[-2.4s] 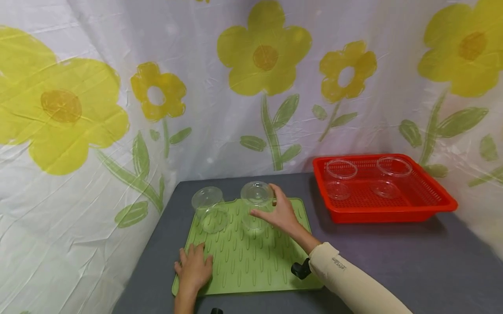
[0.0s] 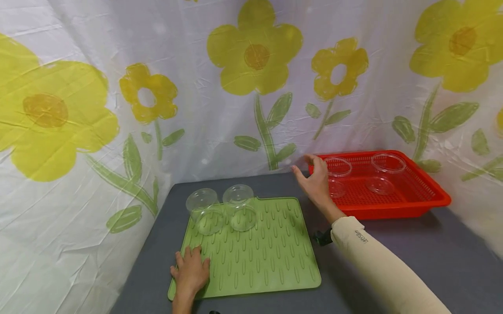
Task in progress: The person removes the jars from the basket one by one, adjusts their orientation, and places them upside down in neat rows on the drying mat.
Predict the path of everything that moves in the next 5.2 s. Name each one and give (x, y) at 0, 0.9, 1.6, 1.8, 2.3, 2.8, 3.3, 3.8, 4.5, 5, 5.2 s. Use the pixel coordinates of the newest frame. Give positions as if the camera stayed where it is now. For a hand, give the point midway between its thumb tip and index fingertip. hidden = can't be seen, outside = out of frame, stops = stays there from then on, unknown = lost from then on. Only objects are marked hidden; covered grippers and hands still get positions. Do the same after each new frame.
clear plastic jar: (336, 178) (336, 178) (336, 178) (337, 177) (339, 175) (348, 174) (342, 174) (323, 191) (295, 218) (288, 220) (286, 220)
right hand: (294, 162) (337, 165) (335, 166) (334, 165) (339, 164) (349, 162) (345, 163) (324, 182) (294, 212) (296, 217) (296, 221)

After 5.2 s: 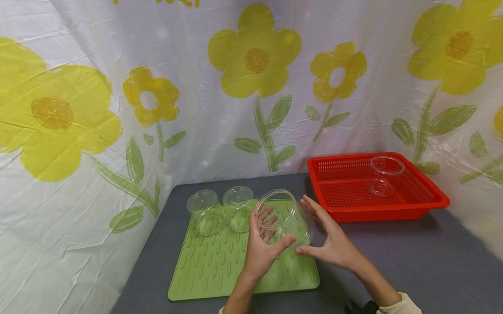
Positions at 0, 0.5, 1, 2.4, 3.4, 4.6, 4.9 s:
clear plastic jar: (284, 220) (285, 223) (291, 227) (286, 240) (287, 240) (287, 246) (286, 244)
left hand: (272, 216) (273, 217) (271, 218) (268, 220) (270, 226) (287, 247) (282, 244)
right hand: (294, 222) (290, 227) (295, 231) (301, 238) (298, 233) (289, 239) (292, 236)

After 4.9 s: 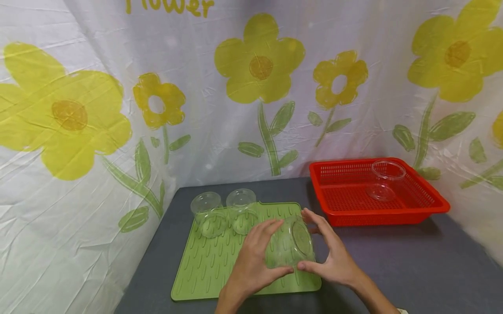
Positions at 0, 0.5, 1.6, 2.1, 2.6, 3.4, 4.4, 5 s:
clear plastic jar: (288, 244) (290, 243) (290, 218) (284, 210) stops
left hand: (284, 245) (281, 241) (226, 244) (210, 257) (207, 248) stops
right hand: (295, 237) (294, 238) (289, 208) (284, 201) (281, 200) (282, 197) (341, 169) (392, 164)

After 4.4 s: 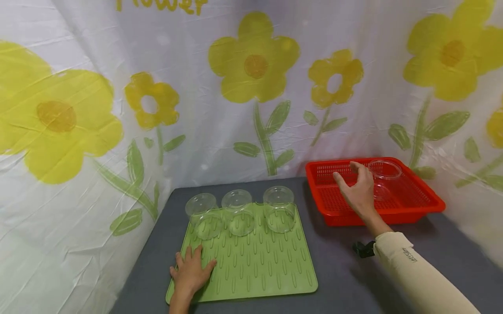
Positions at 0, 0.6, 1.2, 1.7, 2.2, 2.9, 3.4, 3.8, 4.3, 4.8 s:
clear plastic jar: (381, 181) (381, 181) (380, 180) (379, 181) (378, 181) (379, 182) (377, 180) (365, 173) (351, 170) (329, 175)
right hand: (337, 169) (388, 163) (388, 170) (382, 172) (381, 171) (382, 174) (382, 170) (368, 163) (354, 159) (332, 165)

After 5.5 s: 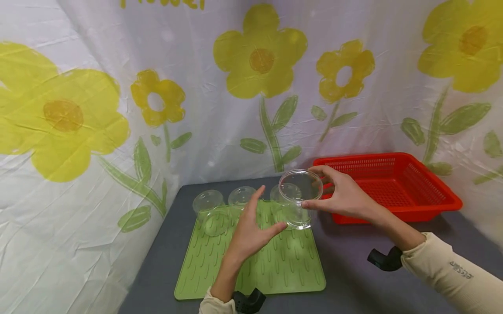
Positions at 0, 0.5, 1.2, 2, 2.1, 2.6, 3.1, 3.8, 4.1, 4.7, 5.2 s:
clear plastic jar: (299, 199) (289, 215) (276, 207) (278, 209) (278, 209) (282, 214) (280, 219) stops
left hand: (271, 204) (281, 213) (264, 205) (264, 208) (264, 208) (262, 204) (273, 210) (266, 209) (259, 207) (256, 207) (264, 217)
right hand: (300, 187) (288, 205) (282, 207) (278, 211) (278, 211) (281, 216) (279, 222) (287, 220) stops

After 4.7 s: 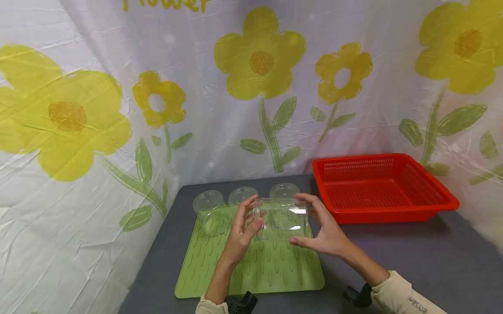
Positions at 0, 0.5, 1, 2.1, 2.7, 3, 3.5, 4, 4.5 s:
clear plastic jar: (281, 219) (280, 220) (284, 225) (285, 226) (282, 222) (282, 223) (288, 238) (290, 245) (291, 246)
left hand: (255, 207) (263, 216) (278, 229) (276, 227) (269, 226) (268, 227) (244, 225) (228, 241) (231, 259)
right hand: (288, 217) (285, 217) (282, 219) (285, 219) (283, 220) (282, 220) (286, 229) (287, 234) (288, 235)

